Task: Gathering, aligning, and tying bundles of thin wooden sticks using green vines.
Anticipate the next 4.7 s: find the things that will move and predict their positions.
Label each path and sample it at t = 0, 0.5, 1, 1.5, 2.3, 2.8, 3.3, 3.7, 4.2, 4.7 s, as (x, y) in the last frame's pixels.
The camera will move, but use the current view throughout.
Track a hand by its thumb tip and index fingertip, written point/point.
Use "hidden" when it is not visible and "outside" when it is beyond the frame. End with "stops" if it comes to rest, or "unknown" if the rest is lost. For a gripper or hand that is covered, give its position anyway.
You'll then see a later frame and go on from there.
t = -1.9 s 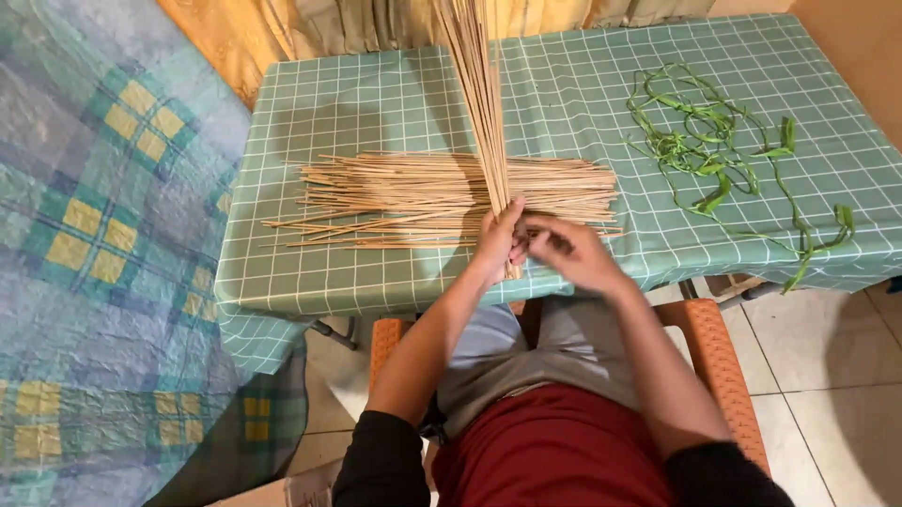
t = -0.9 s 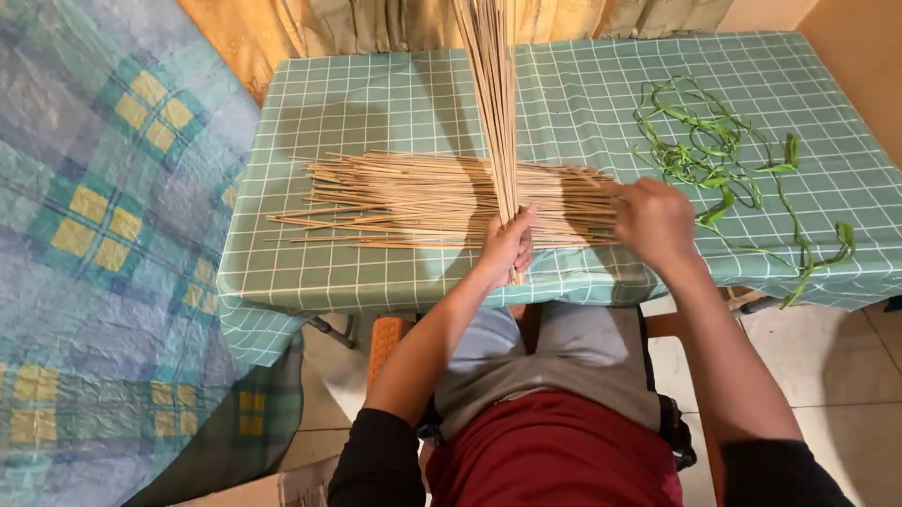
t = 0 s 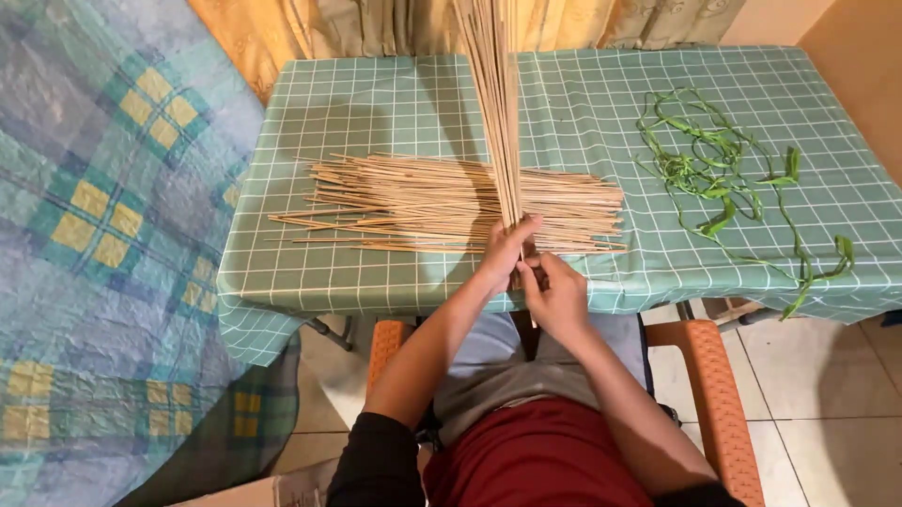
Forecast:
thin wooden stick: hidden hidden hidden hidden hidden (633, 138) (512, 155) hidden hidden hidden
left hand: (541, 214)/(531, 225) (525, 198)/(520, 246) (531, 199)/(527, 242) (486, 200)/(535, 225) (491, 200)/(534, 228) (489, 202)/(530, 228) (549, 220)/(534, 230) (538, 212)/(527, 225) (534, 206)/(526, 224) (495, 200)/(534, 227)
right hand: (518, 266)/(527, 269) (530, 334)/(551, 313) (523, 296)/(554, 282) (570, 235)/(577, 224) (593, 234)/(589, 232) (656, 225)/(654, 194) (537, 277)/(529, 261) (537, 293)/(531, 265) (523, 321)/(547, 313) (536, 283)/(556, 288)

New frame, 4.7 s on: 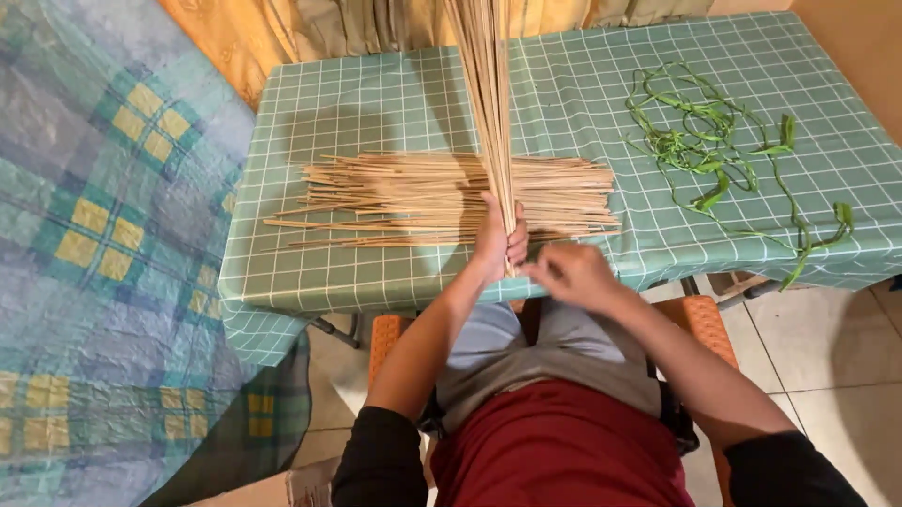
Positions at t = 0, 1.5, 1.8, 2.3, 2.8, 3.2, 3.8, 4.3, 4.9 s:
bundle of thin wooden sticks: (492, 127) (489, 121) (488, 123) (489, 126) (492, 130) (481, 132) (465, 139) (486, 137) (479, 133)
thin wooden stick: hidden hidden hidden (605, 122) (505, 158) (512, 163) hidden hidden hidden
left hand: (481, 191)/(522, 216) (479, 188)/(517, 214) (479, 189)/(517, 214) (483, 188)/(518, 214) (533, 207)/(523, 221) (530, 215)/(524, 223) (518, 197)/(513, 215) (528, 196)/(521, 221) (514, 195)/(524, 214)
right hand: (527, 271)/(548, 275) (606, 213)/(601, 207) (606, 211)/(601, 209) (591, 216)/(582, 211) (530, 252)/(529, 239) (538, 285)/(537, 254) (532, 303)/(544, 273) (530, 268)/(549, 262) (548, 245)/(537, 228)

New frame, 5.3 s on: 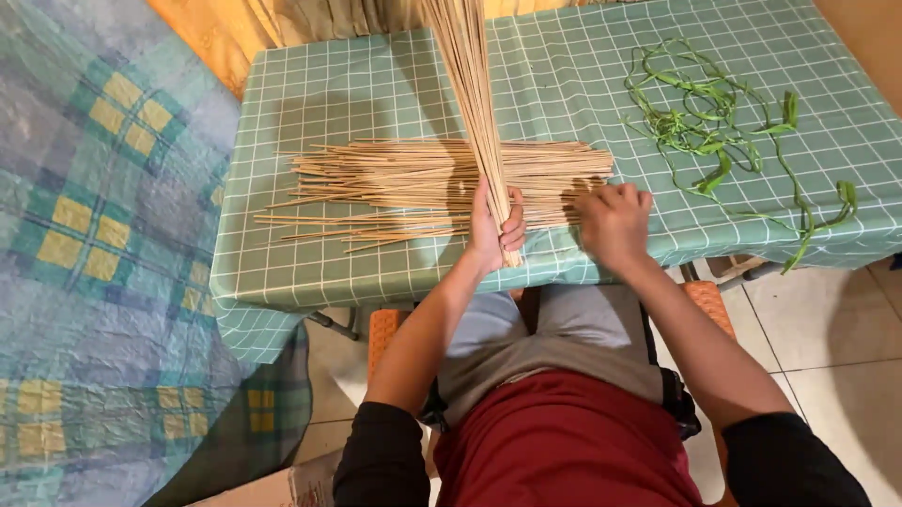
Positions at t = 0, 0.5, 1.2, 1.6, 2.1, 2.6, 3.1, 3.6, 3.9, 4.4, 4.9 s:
thin wooden stick: hidden (555, 169) (550, 185) (547, 180) (513, 128) (480, 137) hidden hidden hidden hidden hidden
left hand: (480, 175)/(519, 197) (481, 178)/(520, 199) (490, 178)/(521, 199) (492, 179)/(519, 198) (497, 182)/(518, 202) (512, 189)/(522, 208) (515, 186)/(513, 218) (504, 182)/(510, 215) (509, 181)/(512, 218) (509, 184)/(508, 217) (518, 188)/(510, 228)
right hand: (583, 206)/(579, 205) (600, 193)/(596, 190) (587, 201)/(588, 201) (585, 203)/(586, 201) (533, 196)/(527, 185) (511, 255)/(512, 217) (530, 304)/(526, 224) (516, 293)/(516, 224) (514, 269)/(520, 222) (511, 280)/(515, 212) (753, 118)/(755, 106)

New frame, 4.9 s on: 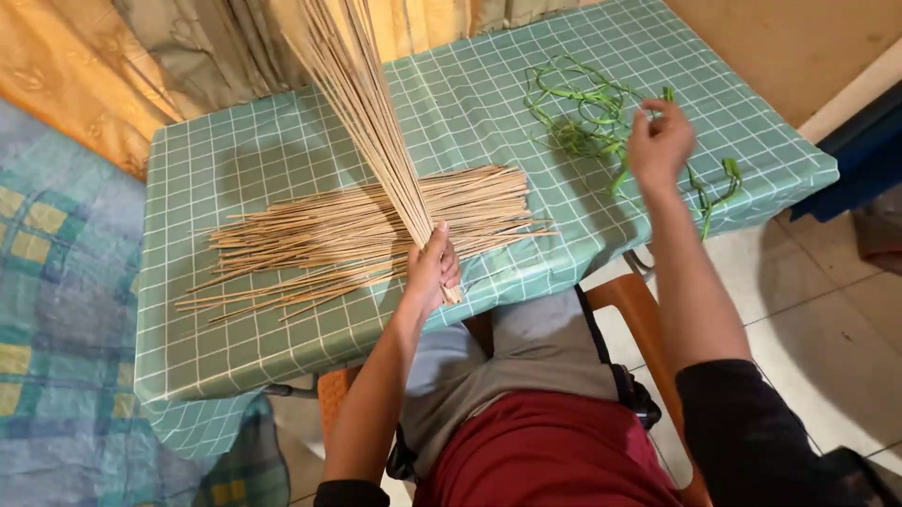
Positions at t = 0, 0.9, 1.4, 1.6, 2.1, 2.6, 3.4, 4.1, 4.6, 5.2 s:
bundle of thin wooden sticks: (385, 152) (383, 150) (386, 158) (379, 159) (315, 177) (311, 161) (250, 193) (237, 224) (255, 240) (335, 244)
green vine strand: (589, 135) (589, 137) (578, 101) (495, 116) (467, 138) (456, 170) (472, 167) (465, 169) (469, 181) (460, 182)
left hand: (442, 221)/(444, 260) (449, 224)/(442, 264) (448, 228)/(443, 269) (443, 227)/(440, 264) (393, 196)/(408, 241) (405, 196)/(417, 223) (408, 204)/(405, 197) (421, 229)/(434, 229) (403, 235)/(424, 235) (438, 211)/(460, 207)
right hand: (639, 118)/(638, 107) (645, 159)/(656, 169) (601, 87)/(600, 68) (502, 115)/(501, 108) (475, 164)/(477, 165) (429, 263)/(439, 233) (444, 254)/(466, 245) (450, 271)/(470, 255) (504, 188)/(499, 192) (471, 206)/(474, 202)

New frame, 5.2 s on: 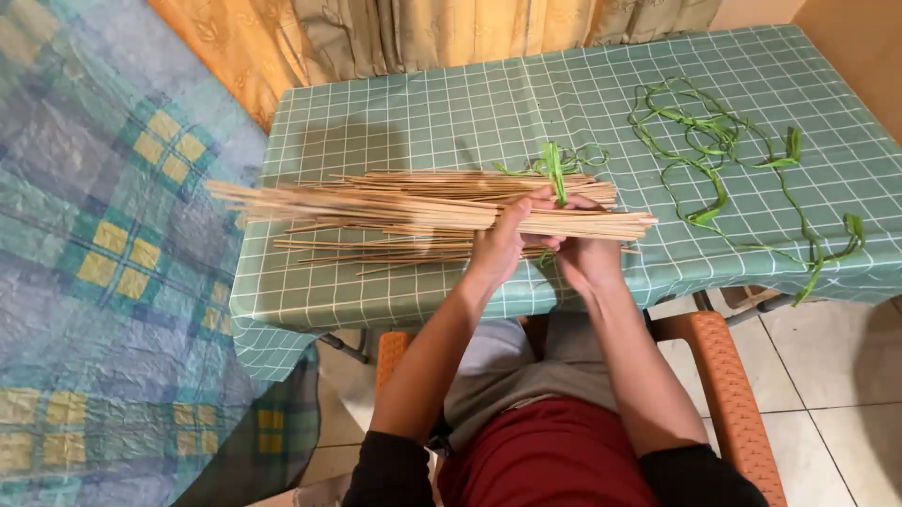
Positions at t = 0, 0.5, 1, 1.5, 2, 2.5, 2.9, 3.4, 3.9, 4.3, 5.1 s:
bundle of thin wooden sticks: (430, 213) (388, 189) (410, 186) (397, 192) (417, 198) (416, 190) (395, 197) (396, 211) (410, 206) (415, 204) (434, 229)
green vine strand: (555, 180) (521, 174) (541, 184) (554, 209) (544, 217) (539, 227) (549, 206) (532, 187) (547, 203) (549, 222) (542, 208)
left hand: (533, 201)/(553, 202) (488, 165)/(517, 167) (513, 185)/(526, 183) (532, 214)/(545, 217) (508, 208)/(522, 206) (503, 205)/(513, 204) (525, 197)/(532, 195) (491, 179)/(485, 164) (493, 191)/(515, 183) (513, 207)/(524, 204) (496, 198)/(506, 197)
right hand: (562, 205)/(565, 201) (551, 235)/(537, 239) (557, 205)/(545, 185) (565, 202)/(578, 203) (570, 184)/(600, 199) (592, 172)/(560, 165) (584, 187)/(566, 183) (566, 223)/(558, 221) (580, 233)/(572, 226) (576, 194)/(575, 200) (579, 264)/(559, 250)

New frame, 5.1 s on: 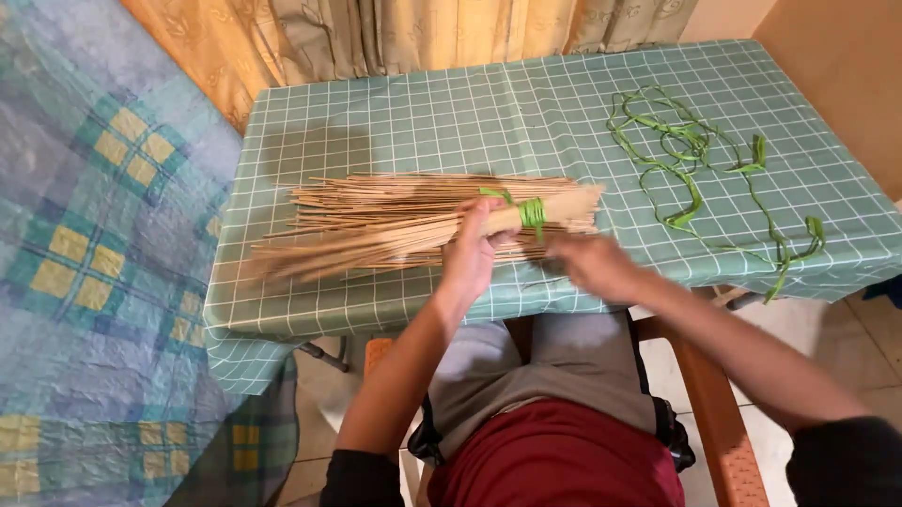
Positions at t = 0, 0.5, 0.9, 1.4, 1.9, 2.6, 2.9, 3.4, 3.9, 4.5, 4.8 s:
bundle of thin wooden sticks: (423, 235) (416, 237) (394, 249) (395, 246) (391, 257) (379, 246) (375, 242) (375, 236) (367, 222) (352, 224) (363, 220)
green vine strand: (530, 214) (523, 239) (510, 215) (518, 232) (502, 225) (510, 234) (514, 238) (505, 242) (511, 245) (518, 246) (519, 255)
left hand: (485, 205)/(495, 203) (478, 223)/(488, 222) (470, 213)/(479, 208) (485, 228)/(488, 223) (501, 237)/(493, 224) (517, 247)/(509, 235) (512, 242)/(506, 235) (506, 231)/(500, 228) (514, 234)/(511, 229) (529, 248)/(521, 240) (523, 249)/(518, 244)
right hand: (565, 270)/(546, 256) (543, 238)/(555, 235) (546, 254)/(534, 250) (524, 226)/(519, 221) (510, 236)/(520, 229) (518, 243)/(526, 227) (519, 244)/(527, 224) (525, 255)/(512, 243) (524, 248)/(526, 245) (533, 251)/(525, 240) (534, 255)/(531, 248)

